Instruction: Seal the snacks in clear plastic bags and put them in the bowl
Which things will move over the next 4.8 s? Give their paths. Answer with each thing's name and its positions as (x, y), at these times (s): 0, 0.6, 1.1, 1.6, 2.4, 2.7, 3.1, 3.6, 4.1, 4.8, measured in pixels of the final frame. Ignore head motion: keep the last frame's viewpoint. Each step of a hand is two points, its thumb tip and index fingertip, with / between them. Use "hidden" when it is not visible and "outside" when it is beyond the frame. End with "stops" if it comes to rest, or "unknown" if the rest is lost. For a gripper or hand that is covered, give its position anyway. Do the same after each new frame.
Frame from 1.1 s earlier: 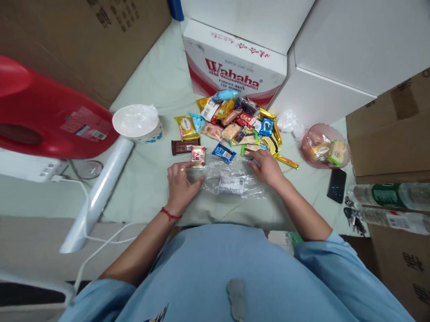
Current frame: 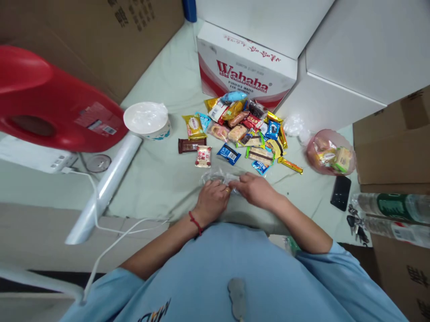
white and purple snack packet: (232, 181) (232, 183) (243, 185) (235, 181) (241, 177) (262, 191) (331, 141) hidden hidden (324, 139)
clear plastic wrap sheet: (228, 178) (233, 184) (243, 185) (236, 180) (241, 177) (262, 191) (331, 141) hidden hidden (324, 139)
left hand: (229, 190)/(230, 191) (214, 181)/(207, 180) (239, 195)/(243, 186) (234, 194)/(241, 190) (230, 189)/(224, 174) (252, 198)/(250, 190) (219, 200)/(217, 196) (200, 207)/(204, 204) (199, 207)/(203, 204) (246, 183)/(242, 184)
right hand: (239, 187)/(230, 183) (239, 194)/(225, 189) (256, 195)/(247, 187) (246, 177)/(245, 178) (244, 180)/(239, 174) (273, 186)/(267, 181) (345, 134)/(339, 134) (311, 124)/(308, 126) (319, 132)/(315, 133) (264, 187)/(262, 189)

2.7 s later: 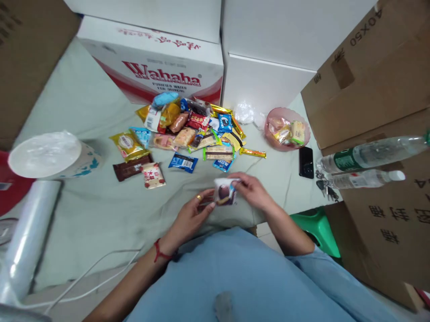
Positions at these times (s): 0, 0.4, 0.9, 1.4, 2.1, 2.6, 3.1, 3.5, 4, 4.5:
white and purple snack packet: (225, 191) (284, 119) hidden hidden (273, 119) stops
clear plastic wrap sheet: (225, 191) (284, 119) hidden hidden (273, 119) stops
clear plastic wrap sheet: hidden hidden hidden hidden (215, 187) (201, 189) (199, 189) (207, 192) (213, 195) (203, 185)
left hand: (215, 202)/(216, 193) (180, 217)/(182, 212) (167, 231)/(170, 225) (161, 233)/(166, 227) (205, 189)/(204, 191) (191, 192)/(191, 196) (179, 195)/(176, 195) (182, 188)/(193, 191) (198, 195)/(192, 197) (201, 206)/(194, 195)
right hand: (233, 182)/(228, 179) (293, 108)/(289, 109) (259, 107)/(258, 109) (268, 113)/(266, 115) (224, 186)/(227, 188) (208, 194)/(212, 184) (216, 181)/(219, 179) (224, 186)/(223, 185) (244, 181)/(242, 180) (203, 198)/(206, 200)

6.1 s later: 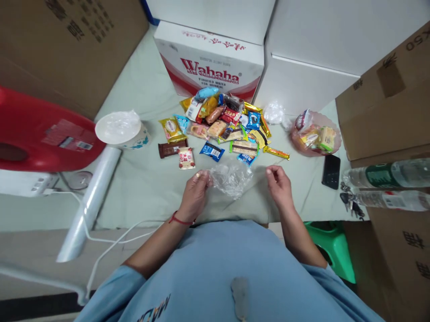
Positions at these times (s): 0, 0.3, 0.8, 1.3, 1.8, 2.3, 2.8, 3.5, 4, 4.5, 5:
clear plastic wrap sheet: (232, 178) (226, 181) (206, 175) (224, 176) (231, 182) (225, 190) (224, 200) (222, 176) (227, 171) (227, 179) (232, 187)
left hand: (208, 170)/(207, 182) (202, 178)/(205, 190) (204, 176)/(199, 161) (205, 172)/(201, 180) (195, 166)/(200, 176) (193, 177)/(205, 166) (197, 178)/(206, 167) (188, 171)/(185, 168) (203, 178)/(202, 164) (205, 181)/(203, 166) (217, 197)/(209, 174)
right hand: (268, 170)/(267, 170) (241, 169)/(241, 171) (214, 176)/(210, 179) (249, 178)/(242, 174) (264, 181)/(262, 182) (268, 177)/(258, 179) (233, 179)/(232, 180) (230, 144)/(231, 149) (258, 140)/(255, 144) (248, 177)/(248, 171) (247, 164)/(250, 159)

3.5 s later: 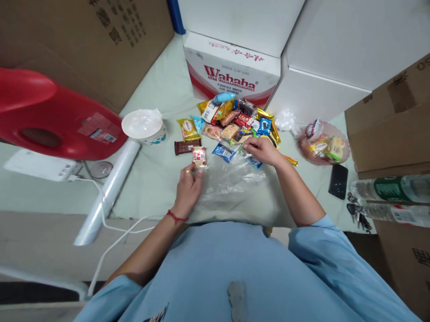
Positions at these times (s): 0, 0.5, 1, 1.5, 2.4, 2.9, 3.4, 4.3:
clear plastic wrap sheet: (232, 176) (238, 172) (237, 180) (241, 189) (238, 196) stops
orange cracker packet: (230, 131) (230, 131) (230, 131) (230, 131) (230, 131) (228, 130) (252, 161) (236, 180)
left hand: (202, 169)/(198, 166) (214, 177)/(213, 163) (216, 180)/(214, 166) (225, 197)/(219, 174) (216, 187)/(220, 173) (219, 187)/(221, 172) (219, 190)/(216, 173) (216, 197)/(211, 180)
right hand: (243, 147)/(244, 151) (270, 144)/(265, 148) (257, 179)/(257, 174) (257, 167)/(259, 163) (255, 207)/(250, 191) (229, 143)/(229, 129) (263, 160)/(265, 160) (239, 186)/(235, 175)

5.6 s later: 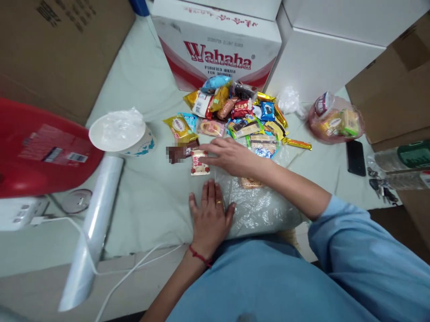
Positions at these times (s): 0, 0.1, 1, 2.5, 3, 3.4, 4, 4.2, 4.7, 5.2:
clear plastic wrap sheet: (259, 200) (259, 200) (259, 200) (254, 175) (248, 169) (250, 170) (253, 171) (248, 174) (240, 176) (257, 178)
white and red snack packet: (200, 163) (200, 165) (246, 178) (257, 179) (251, 177) (250, 176) (257, 176) (258, 177) (250, 176) (254, 179)
left hand: (231, 203)/(219, 183) (231, 203)/(219, 183) (225, 202)/(222, 184) (224, 170)/(222, 174) (221, 154)/(218, 155) (234, 181)/(239, 170) (249, 184)/(255, 176) (249, 185)/(255, 177) (203, 176)/(208, 169) (254, 182)/(256, 179)
right hand: (215, 163)/(203, 164) (202, 162)/(196, 166) (250, 189)/(246, 172) (283, 169)/(280, 172) (254, 175)/(248, 174) (253, 174)/(246, 173) unknown

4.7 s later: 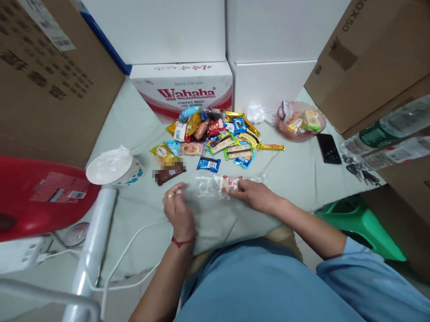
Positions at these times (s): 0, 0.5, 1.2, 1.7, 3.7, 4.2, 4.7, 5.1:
clear plastic wrap sheet: (220, 186) (233, 184) (235, 182) (221, 181) hidden hidden (297, 104) (302, 97)
white and red snack packet: (230, 184) (231, 186) (233, 183) (221, 181) hidden hidden (297, 104) (302, 97)
left hand: (184, 191)/(191, 185) (230, 188)/(233, 185) (236, 197)/(242, 185) (218, 205)/(227, 190) (205, 221)/(210, 215) stops
right hand: (238, 196)/(227, 194) (235, 193)/(231, 194) (244, 177)/(248, 180) (220, 179)/(219, 179) (283, 114)/(288, 109) (284, 122)/(286, 120) (282, 122)/(281, 117) (297, 104)/(299, 95)

